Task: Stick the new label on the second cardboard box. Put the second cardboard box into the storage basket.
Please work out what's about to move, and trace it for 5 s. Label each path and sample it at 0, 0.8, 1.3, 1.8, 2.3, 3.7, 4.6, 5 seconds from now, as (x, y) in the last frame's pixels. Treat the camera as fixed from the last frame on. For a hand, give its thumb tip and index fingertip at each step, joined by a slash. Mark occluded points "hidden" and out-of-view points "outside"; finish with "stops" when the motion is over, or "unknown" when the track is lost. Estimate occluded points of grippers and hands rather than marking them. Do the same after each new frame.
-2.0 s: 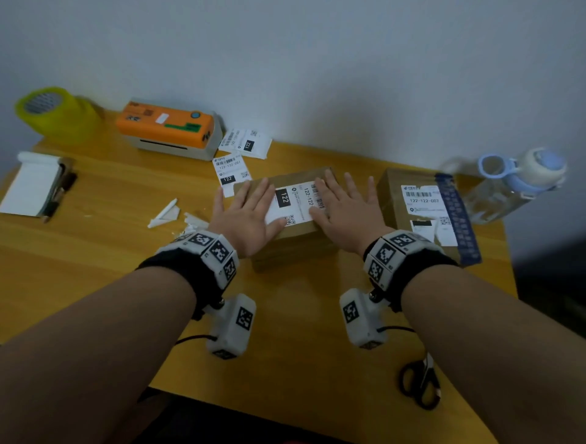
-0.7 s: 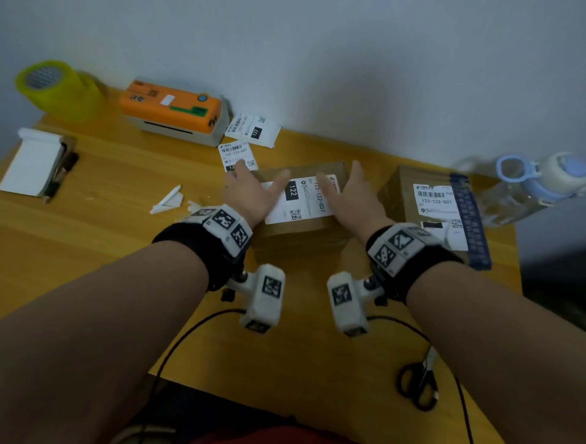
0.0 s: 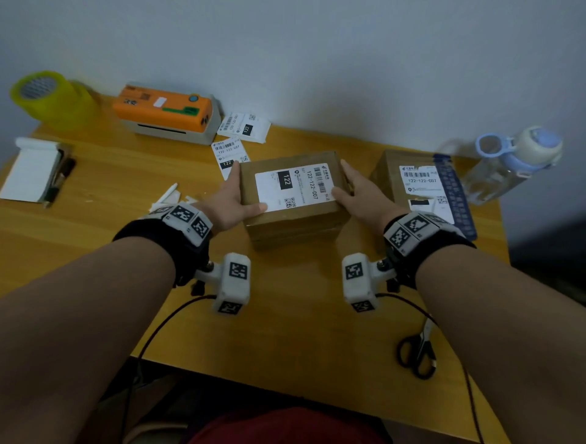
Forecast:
plain cardboard box with white label: (293, 197) (293, 193) (294, 197) (306, 202) (318, 176) outside (24, 365) (85, 330)
left hand: (270, 208)/(237, 160) (304, 196)/(299, 168) (262, 186)/(256, 161) (280, 160)/(264, 185) (295, 167)/(284, 160) outside outside/(5, 383) (61, 357)/(67, 352)
right hand: (331, 189)/(343, 158) (301, 193)/(301, 168) (331, 187)/(331, 161) (334, 187)/(362, 200) (309, 173)/(329, 179) outside (22, 381)/(34, 365) (80, 345)/(91, 340)

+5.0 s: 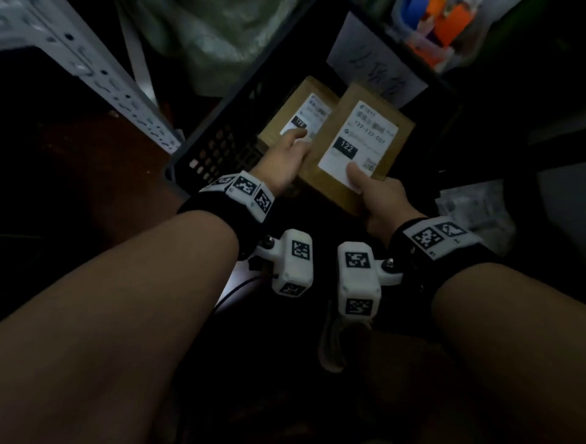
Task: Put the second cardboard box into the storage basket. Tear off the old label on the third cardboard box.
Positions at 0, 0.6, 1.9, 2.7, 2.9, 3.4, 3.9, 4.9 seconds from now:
plain cardboard box with white label: (359, 146) (386, 137) (352, 138) (386, 172) (386, 172) hidden hidden hidden
left hand: (309, 144)/(307, 140) (347, 139)/(345, 131) (314, 165)/(308, 153) outside unknown
right hand: (346, 163)/(348, 167) (380, 161)/(387, 166) (339, 166)/(342, 164) (526, 98)/(470, 149) unknown

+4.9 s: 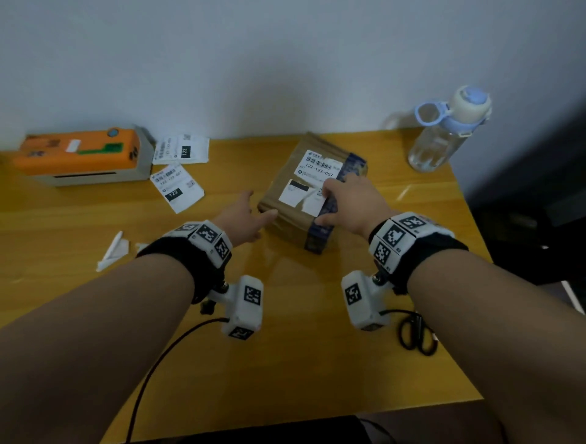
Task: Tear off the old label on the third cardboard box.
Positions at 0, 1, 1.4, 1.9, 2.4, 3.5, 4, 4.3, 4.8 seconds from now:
cardboard box with blue tape: (311, 190) (289, 193) (290, 191) (296, 205) (299, 206) (305, 224) stops
torn white label strip: (313, 203) (263, 202) (260, 204) (264, 211) (263, 213) hidden (268, 220) (266, 217) (263, 213)
left hand: (278, 210)/(253, 187) (250, 207)/(226, 167) (249, 206)/(224, 165) (249, 204)/(237, 166) (257, 223)/(245, 177) (252, 218)/(260, 215) (252, 218)/(259, 216) (252, 219)/(258, 215) (249, 223)/(247, 221)
right hand: (314, 219)/(327, 196) (259, 207)/(283, 203) (264, 206)/(278, 204) (262, 216)/(252, 202) (264, 218)/(267, 215) (265, 220)/(259, 218) (273, 219)/(257, 216) (276, 217)/(264, 220) (260, 217)/(272, 220)

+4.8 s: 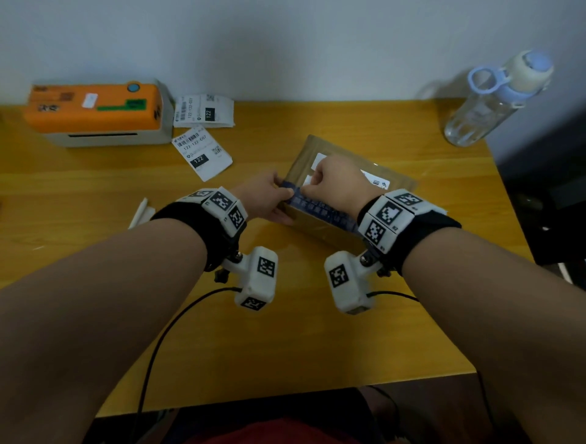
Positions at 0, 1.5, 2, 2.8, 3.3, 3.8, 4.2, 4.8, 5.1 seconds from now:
torn white label strip: (308, 182) (311, 192) hidden hidden (311, 194) (315, 194) (318, 193) (314, 190) (321, 191)
left hand: (294, 193)/(289, 190) (290, 211)/(282, 213) (301, 203)/(303, 166) (299, 207)/(301, 167) stops
right hand: (305, 187)/(317, 190) (310, 200)/(315, 201) (313, 200)/(315, 189) (308, 198)/(312, 192) (312, 195)/(316, 191) (310, 199)/(313, 190) (329, 185)/(332, 190) (313, 188)/(319, 195) (320, 182)/(327, 194)

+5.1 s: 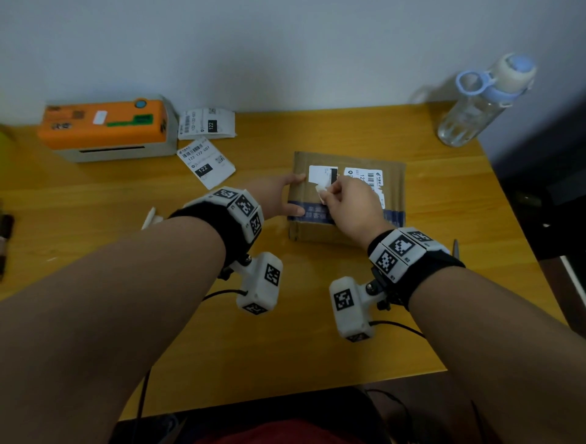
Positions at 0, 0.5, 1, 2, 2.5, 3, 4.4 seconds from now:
cardboard box with blue tape: (347, 197) (347, 198) (345, 194) (349, 192) (350, 191) (350, 191) (333, 202)
torn white label strip: (321, 192) (342, 190) (374, 184) (435, 123) (221, 204) (200, 241) hidden
left hand: (304, 209)/(300, 171) (303, 209)/(300, 171) (310, 208)/(302, 170) (316, 207)/(311, 172) (218, 203)/(213, 213) (195, 237)/(176, 232) (293, 189)/(291, 170)
right hand: (320, 184)/(328, 195) (350, 183)/(355, 194) (388, 178)/(391, 187) (439, 124)/(437, 133) (221, 221)/(228, 220) (228, 240)/(216, 235) (316, 203)/(303, 160)

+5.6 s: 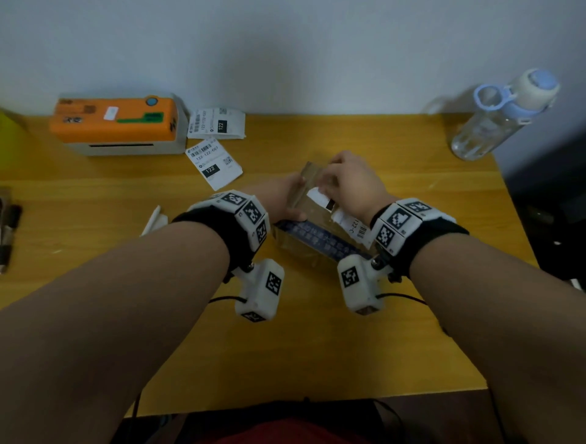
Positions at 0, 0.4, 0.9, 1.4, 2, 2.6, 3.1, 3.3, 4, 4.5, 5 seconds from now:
cardboard box with blue tape: (330, 220) (328, 219) (341, 231) (344, 232) (326, 233) (326, 233) (326, 233) (326, 233) (355, 244) (293, 249) (287, 254)
torn label piece with black square: (321, 198) (321, 198) (332, 207) (336, 206) (302, 196) (186, 240) (200, 246) (200, 247) hidden hidden hidden
left hand: (307, 215)/(303, 178) (307, 216)/(303, 176) (310, 219)/(307, 179) (310, 219)/(306, 180) (293, 183)/(283, 196) (189, 230)/(178, 243) (197, 239)/(176, 225) (200, 226)/(188, 211) (346, 225)/(353, 189) (285, 230)/(258, 198) (281, 227)/(283, 185)
right hand: (320, 187)/(317, 185) (322, 181)/(321, 185) (337, 195)/(338, 201) (343, 190)/(344, 198) (303, 196)/(309, 187) (213, 231)/(208, 209) (224, 217)/(214, 205) (231, 204)/(221, 190) (400, 210)/(392, 203) (309, 214)/(314, 196) (307, 206)/(290, 194)

